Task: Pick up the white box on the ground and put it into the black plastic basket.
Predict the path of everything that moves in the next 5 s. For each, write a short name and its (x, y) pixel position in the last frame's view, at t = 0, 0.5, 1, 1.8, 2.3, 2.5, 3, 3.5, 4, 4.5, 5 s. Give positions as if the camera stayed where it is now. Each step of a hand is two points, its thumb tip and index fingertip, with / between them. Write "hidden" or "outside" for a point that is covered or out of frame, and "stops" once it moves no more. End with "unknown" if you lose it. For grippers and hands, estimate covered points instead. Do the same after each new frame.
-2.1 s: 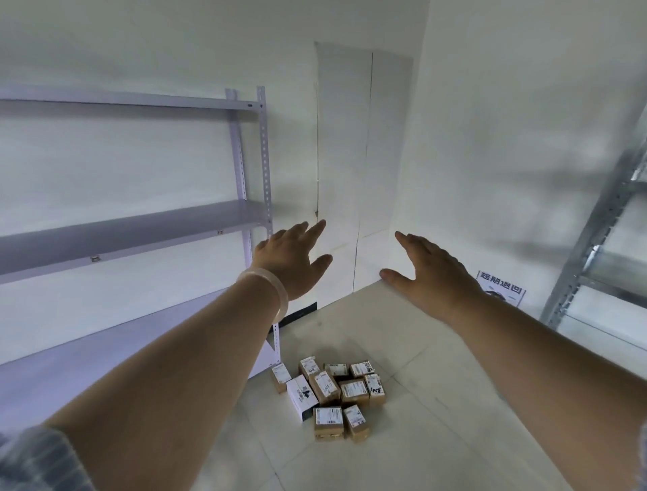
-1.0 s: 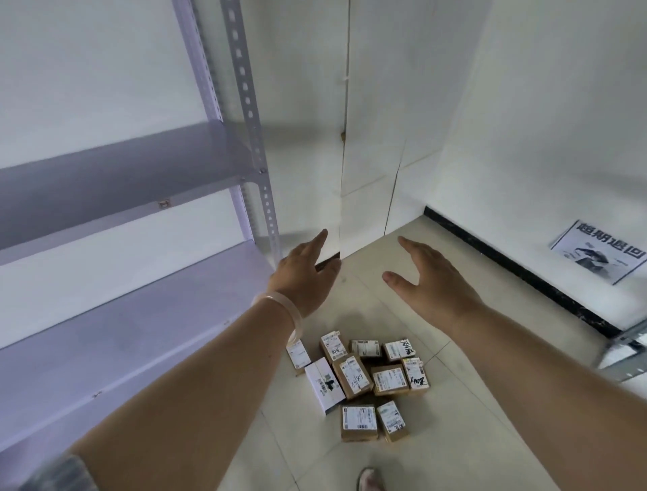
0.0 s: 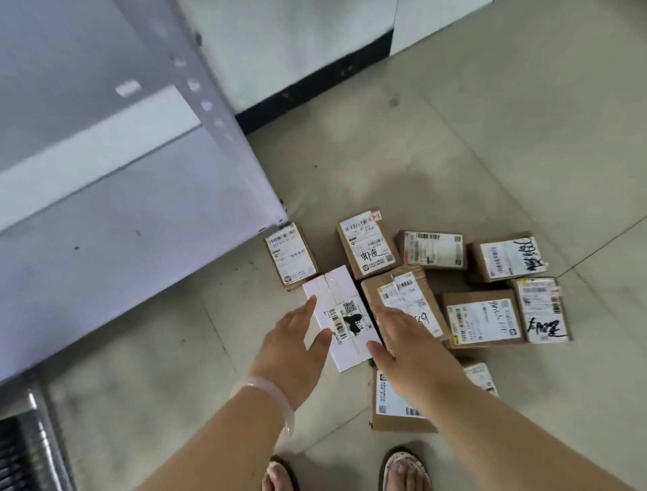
white box with black mark: (342, 318) (339, 318) (330, 326) hidden hidden hidden hidden hidden hidden hidden hidden
left hand: (325, 324)/(312, 288) (325, 317)/(306, 297) (307, 320)/(308, 295) unknown
right hand: (368, 336)/(371, 295) (349, 328)/(368, 295) (341, 320)/(338, 302) unknown

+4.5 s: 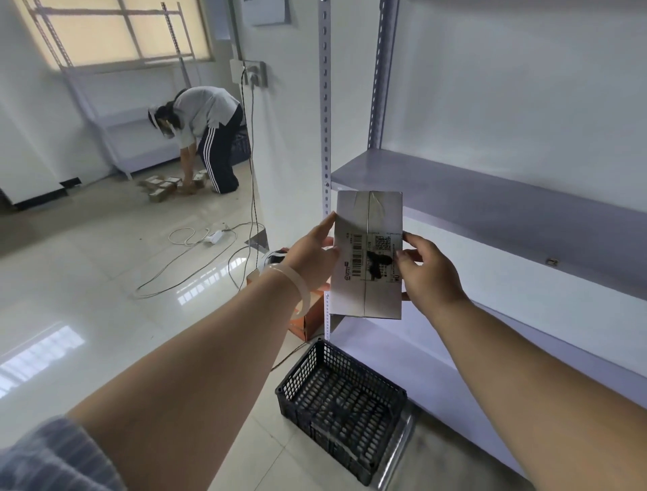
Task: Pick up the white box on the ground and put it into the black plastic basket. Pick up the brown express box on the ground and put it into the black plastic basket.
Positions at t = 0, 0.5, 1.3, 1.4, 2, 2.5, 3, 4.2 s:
white box with black mark: (367, 254) (359, 252) (317, 279) (317, 295) (320, 359) (320, 381) (318, 380) hidden
left hand: (340, 247)/(338, 210) (335, 243)/(336, 216) (303, 266)/(313, 249) (306, 281)/(314, 266) (309, 349)/(318, 335) (312, 376)/(314, 365) (314, 382)/(310, 369) (392, 306)/(407, 297)
right hand: (400, 247)/(397, 230) (385, 247)/(386, 235) (334, 278)/(342, 273) (334, 294)/(342, 289) (332, 359)/(338, 354) (328, 385)/(336, 383) (319, 388)/(331, 385) (411, 326)/(434, 327)

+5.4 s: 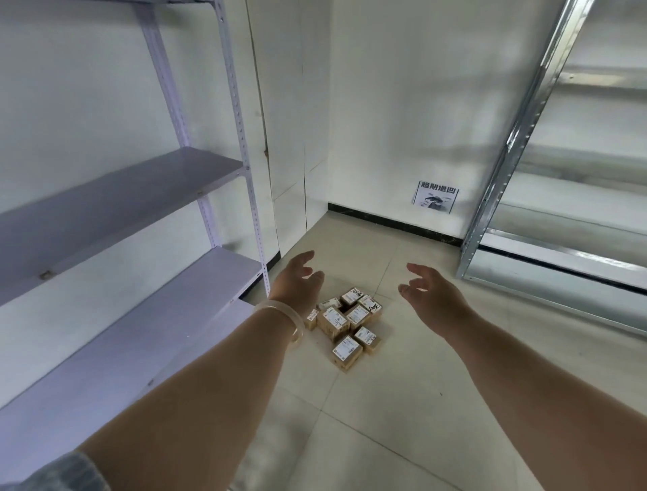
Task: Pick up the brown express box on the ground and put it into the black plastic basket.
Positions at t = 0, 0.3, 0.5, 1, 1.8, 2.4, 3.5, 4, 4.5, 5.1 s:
brown box with yellow-cornered label: (347, 352) (347, 352) (347, 352) (347, 352) (347, 352) (347, 352) (325, 211) (269, 177) (133, 301) outside
left hand: (317, 267)/(313, 248) (341, 253)/(334, 238) (354, 248)/(349, 235) (347, 226)/(345, 218) (340, 318)/(338, 312) (338, 348)/(337, 342) (310, 214)/(307, 207) (243, 185)/(232, 173) (74, 331)/(51, 316) outside
right hand: (400, 284)/(406, 264) (415, 274)/(419, 258) (420, 269)/(424, 255) (387, 236)/(390, 229) (362, 331)/(364, 330) (353, 351)/(354, 348) (334, 203)/(330, 198) (273, 160)/(263, 155) (140, 266)/(124, 261) (11, 382)/(4, 375)

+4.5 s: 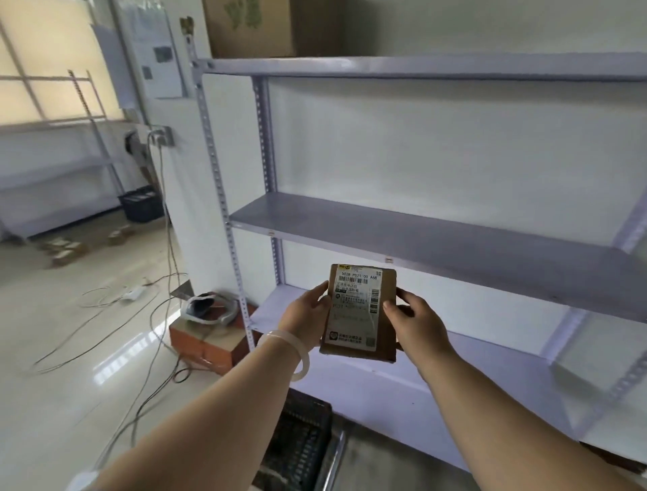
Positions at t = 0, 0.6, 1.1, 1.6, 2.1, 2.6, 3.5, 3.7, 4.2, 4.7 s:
brown box with yellow-cornered label: (359, 312) (290, 301) (287, 298) (262, 318) (250, 369) (242, 397) (248, 397) (249, 396) (245, 371) hidden
left hand: (326, 295)/(333, 279) (269, 288)/(274, 279) (270, 289)/(273, 283) (252, 311)/(259, 307) (238, 370)/(250, 357) (230, 394)/(236, 387) (240, 401)/(238, 389) (238, 400)/(238, 388) (243, 366)/(245, 357) (280, 300)/(288, 293)
right hand: (385, 299)/(389, 287) (311, 291)/(317, 286) (304, 290)/(310, 286) (278, 317)/(286, 316) (262, 371)/(277, 370) (251, 408)/(260, 398) (256, 408)/(265, 399) (258, 404)/(267, 397) (277, 375)/(287, 373) (310, 318)/(325, 317)

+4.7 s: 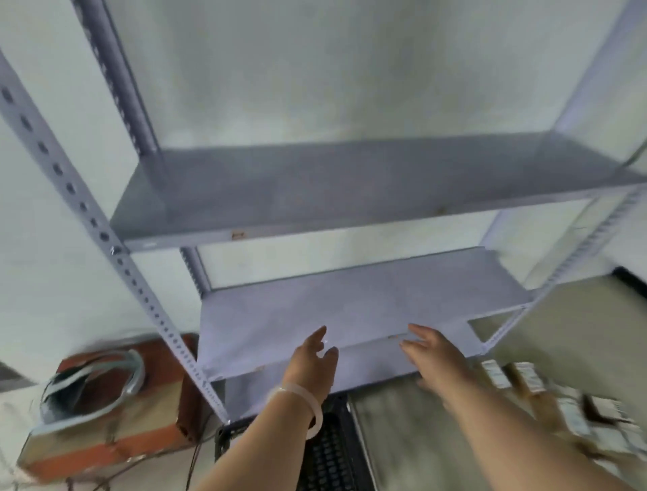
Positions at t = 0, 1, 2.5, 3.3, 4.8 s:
brown box marked 8589: (564, 417) (564, 417) (564, 417) (565, 418) outside
left hand: (331, 342)/(323, 319) outside (610, 369)/(601, 361) (562, 408)/(550, 396) outside
right hand: (400, 343)/(404, 327) outside outside (585, 420)/(582, 416) outside

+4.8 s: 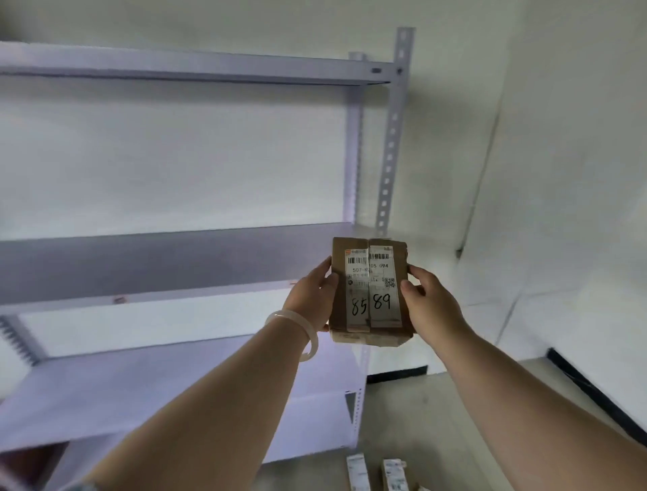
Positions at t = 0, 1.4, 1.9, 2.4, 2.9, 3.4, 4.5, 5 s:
brown box marked 8589: (370, 291) outside outside outside outside outside stops
left hand: (331, 272)/(340, 253) outside outside outside outside outside outside outside
right hand: (405, 278)/(403, 262) outside outside outside outside outside outside outside

